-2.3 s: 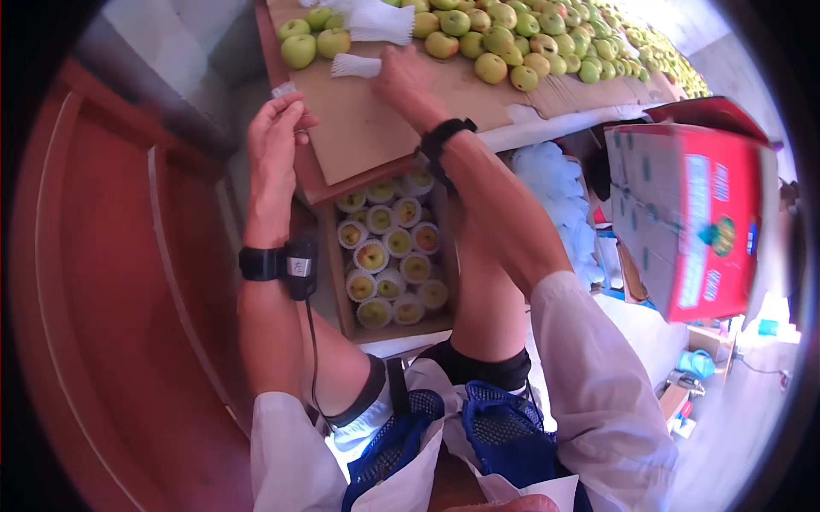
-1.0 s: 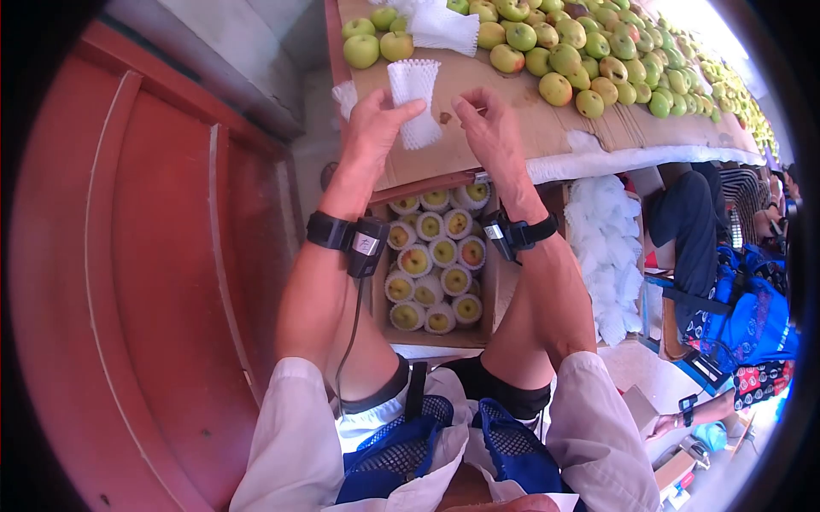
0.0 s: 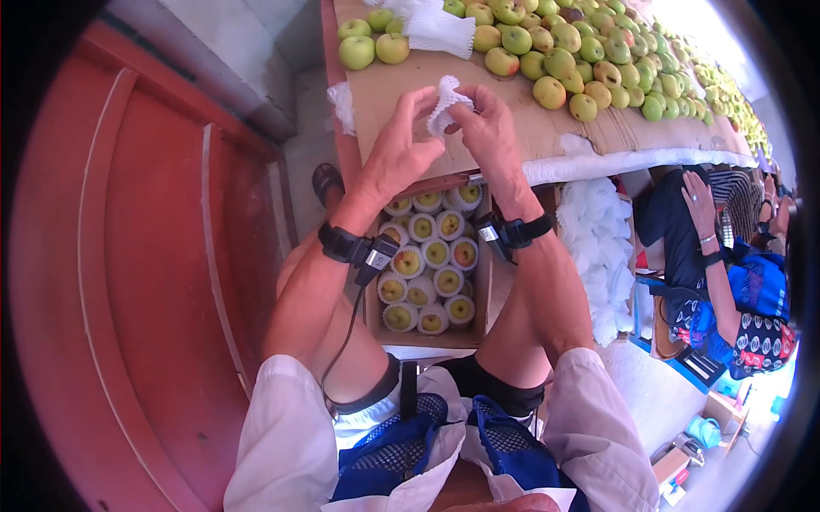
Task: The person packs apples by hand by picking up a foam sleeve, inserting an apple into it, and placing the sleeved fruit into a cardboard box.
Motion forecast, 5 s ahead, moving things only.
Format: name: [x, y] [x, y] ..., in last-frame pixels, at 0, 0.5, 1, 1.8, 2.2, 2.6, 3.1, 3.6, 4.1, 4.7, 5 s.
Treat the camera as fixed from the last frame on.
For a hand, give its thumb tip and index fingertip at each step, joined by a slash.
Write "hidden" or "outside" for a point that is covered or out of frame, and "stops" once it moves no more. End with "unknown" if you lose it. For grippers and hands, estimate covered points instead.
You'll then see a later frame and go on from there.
white foam net sleeve: [446, 105] [425, 106] [423, 107] [426, 111] [424, 118] [424, 120] [430, 116] [422, 114] [397, 110] [414, 119] [429, 116]
left hand: [437, 133]/[434, 92] [411, 102]/[417, 91] [400, 94]/[417, 87] [394, 96]/[407, 89] [400, 97]/[411, 91] [402, 101]/[416, 99] [402, 102]/[402, 109] [413, 117]/[416, 107] [391, 111]/[399, 89] [397, 114]/[404, 102] [392, 96]/[418, 96]
right hand: [451, 104]/[451, 95] [442, 105]/[433, 103] [457, 95]/[436, 97] [458, 95]/[437, 95] [448, 100]/[426, 101] [443, 107]/[433, 111] [452, 102]/[443, 103] [454, 96]/[448, 97] [422, 124]/[430, 109] [420, 128]/[430, 113] [455, 106]/[436, 97]

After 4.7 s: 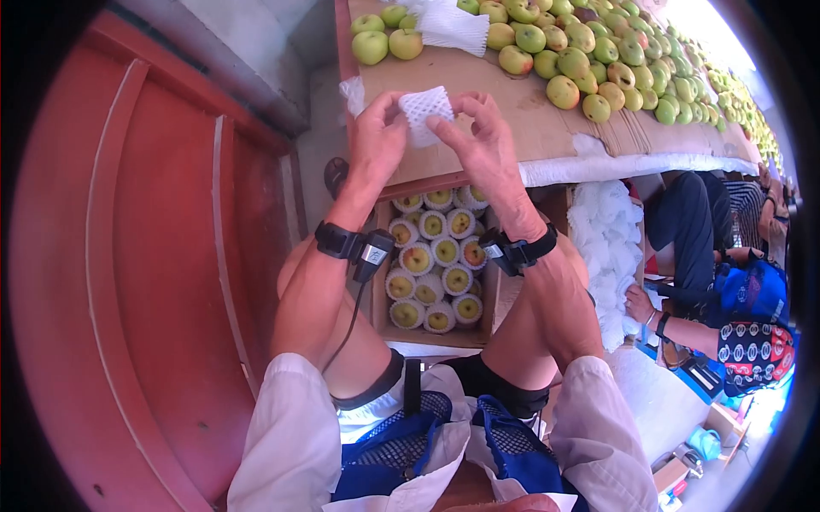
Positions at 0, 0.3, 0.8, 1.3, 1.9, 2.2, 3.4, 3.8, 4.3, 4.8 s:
white foam net sleeve: [425, 115] [441, 112] [451, 118] [436, 117] [410, 108] [411, 108] hidden [409, 108] [402, 105] [406, 73]
green apple: [529, 38] [529, 38] [529, 38] [529, 38] [529, 38] [528, 36] [510, 44] [484, 92] [467, 88] [442, 85]
left hand: [409, 110]/[417, 98] [404, 92]/[430, 92] [407, 106]/[429, 104] [411, 106]/[426, 89] [382, 99]/[399, 82] [383, 98]/[399, 82] unknown
right hand: [431, 124]/[441, 109] [467, 103]/[447, 94] [476, 100]/[455, 98] [513, 92]/[504, 87] [536, 51]/[537, 19] [524, 49]/[528, 22] [507, 57]/[508, 29] [478, 111]/[471, 76] [484, 103]/[477, 69] [450, 79]/[434, 53]

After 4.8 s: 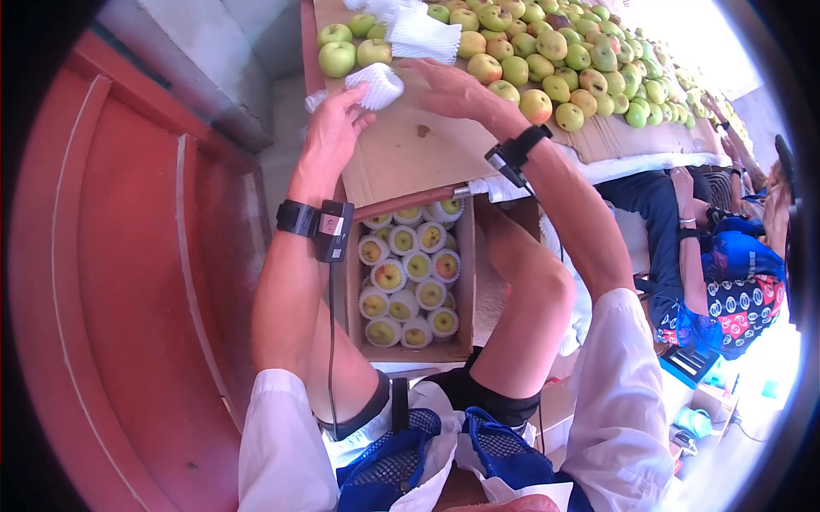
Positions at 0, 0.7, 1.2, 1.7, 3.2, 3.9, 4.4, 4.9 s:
white foam net sleeve: [375, 86] [338, 95] [333, 99] [328, 100] [350, 115] [333, 109] stops
green apple: [412, 98] [379, 96] [379, 102] [389, 129] [396, 144] stops
yellowish blemished apple: hidden hidden [424, 126] [416, 147] [446, 154] [472, 128] [460, 147] [523, 132]
left hand: [364, 86]/[366, 83] [319, 95]/[332, 88] [311, 97]/[326, 88] [302, 100]/[318, 88] [326, 113]/[340, 101] [308, 109]/[324, 95] [307, 110]/[321, 94] [302, 112]/[320, 97]
right hand: [421, 92]/[404, 64] [392, 108]/[370, 80] [389, 116]/[366, 84] [403, 146]/[379, 116] [447, 158]/[447, 119] [501, 112]/[465, 115] [461, 147]/[467, 130] [534, 123]/[529, 123]

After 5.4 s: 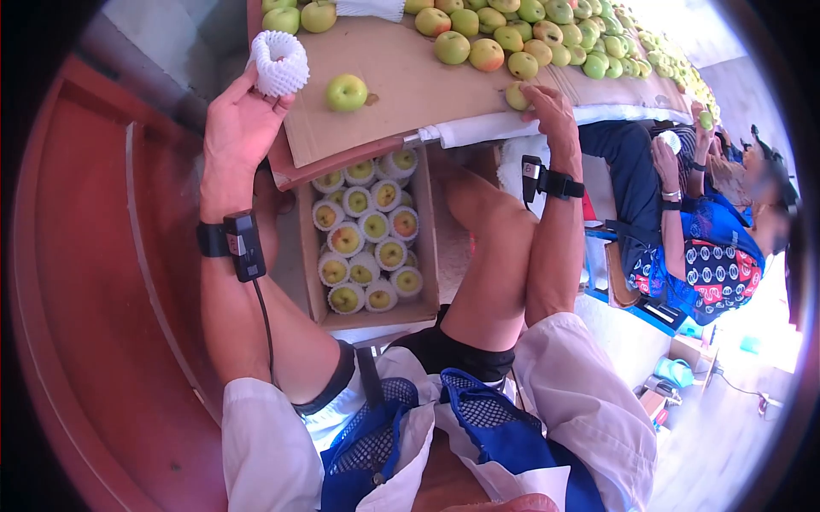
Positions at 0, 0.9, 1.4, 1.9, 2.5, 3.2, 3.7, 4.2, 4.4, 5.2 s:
white foam net sleeve: [279, 63] [325, 79] [336, 84] [341, 89] [342, 89] [337, 96] [336, 93] [335, 85] [332, 83] [326, 94]
green apple: [346, 92] [346, 92] [346, 92] [346, 92] [346, 90] [337, 92] [335, 88] [333, 80] [331, 78] [323, 86]
left hand: [251, 65]/[269, 53] [290, 75]/[321, 59] [291, 83]/[321, 62] [305, 77]/[318, 74] [313, 78]/[314, 81] [301, 84]/[311, 90] [296, 86]/[306, 82] [293, 81]/[309, 81] [293, 79]/[312, 77] [293, 73]/[315, 69]
right hand: [525, 86]/[528, 89] [345, 43]/[327, 68] [361, 52]/[356, 59] [362, 66]/[362, 74] [358, 63]/[364, 67] [353, 66]/[358, 70] [358, 57]/[357, 63] [359, 47]/[358, 51] [359, 46]/[358, 47] [368, 77]/[350, 67]

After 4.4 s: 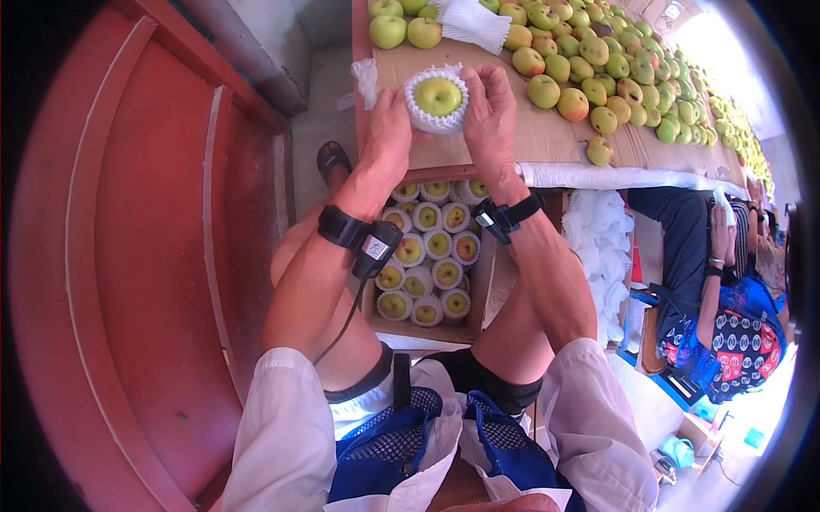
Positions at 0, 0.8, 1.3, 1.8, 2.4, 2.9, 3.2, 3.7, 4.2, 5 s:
white foam net sleeve: [437, 101] [431, 110] [451, 167] [451, 216] [457, 261] [434, 190] [435, 189] [451, 194] [459, 193] [472, 193]
green apple: [437, 96] [430, 102] [454, 162] [457, 207] [460, 254] [439, 186] [440, 186] hidden hidden [477, 190]
left hand: [402, 88]/[418, 90] [404, 83]/[423, 84] [437, 127]/[452, 133] [427, 166]/[418, 166] [338, 180]/[344, 185] [332, 177]/[343, 184] [339, 172]/[351, 180] [344, 169]/[355, 179] [361, 164]/[371, 173] [360, 167]/[369, 174]
right hand: [469, 73]/[466, 74] [472, 104]/[458, 90] [461, 177]/[473, 145] [446, 246]/[461, 189] [454, 267]/[461, 233] [436, 202]/[443, 172] [440, 192]/[449, 160] [441, 195]/[457, 166] [451, 204]/[465, 179] [490, 87]/[491, 71]

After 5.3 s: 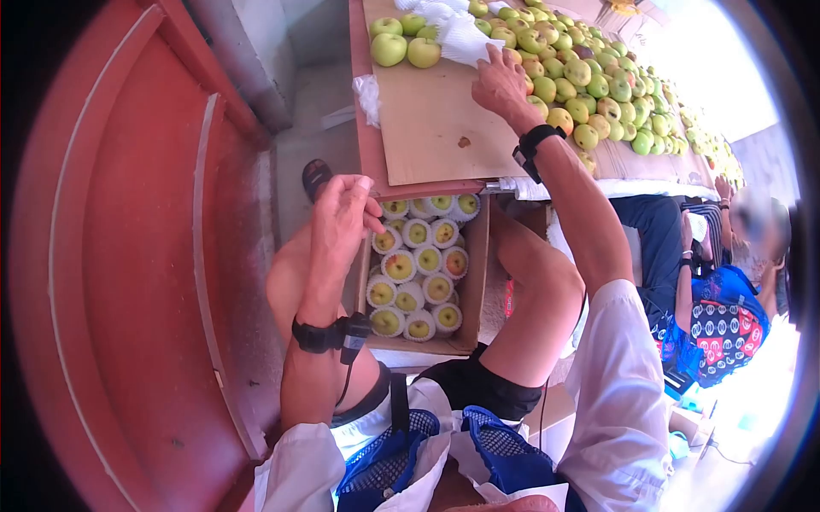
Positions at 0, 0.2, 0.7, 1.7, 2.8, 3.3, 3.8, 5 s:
white foam net sleeve: [470, 45] [471, 45] [417, 149] [450, 181] [433, 181] [427, 200] [436, 183] [428, 189]
left hand: [366, 179]/[373, 187] [367, 177]/[372, 184] [391, 173]/[401, 166] [417, 182]/[434, 167] [417, 188]/[424, 161] [400, 178]/[421, 168] [420, 192]/[424, 168] [400, 181]/[419, 154]
right hand: [485, 81]/[485, 66] [486, 76]/[490, 56] [465, 193]/[440, 179] [466, 175]/[440, 175] [447, 193]/[444, 172] [453, 183]/[436, 189] [474, 155]/[447, 158] [459, 177]/[440, 156]

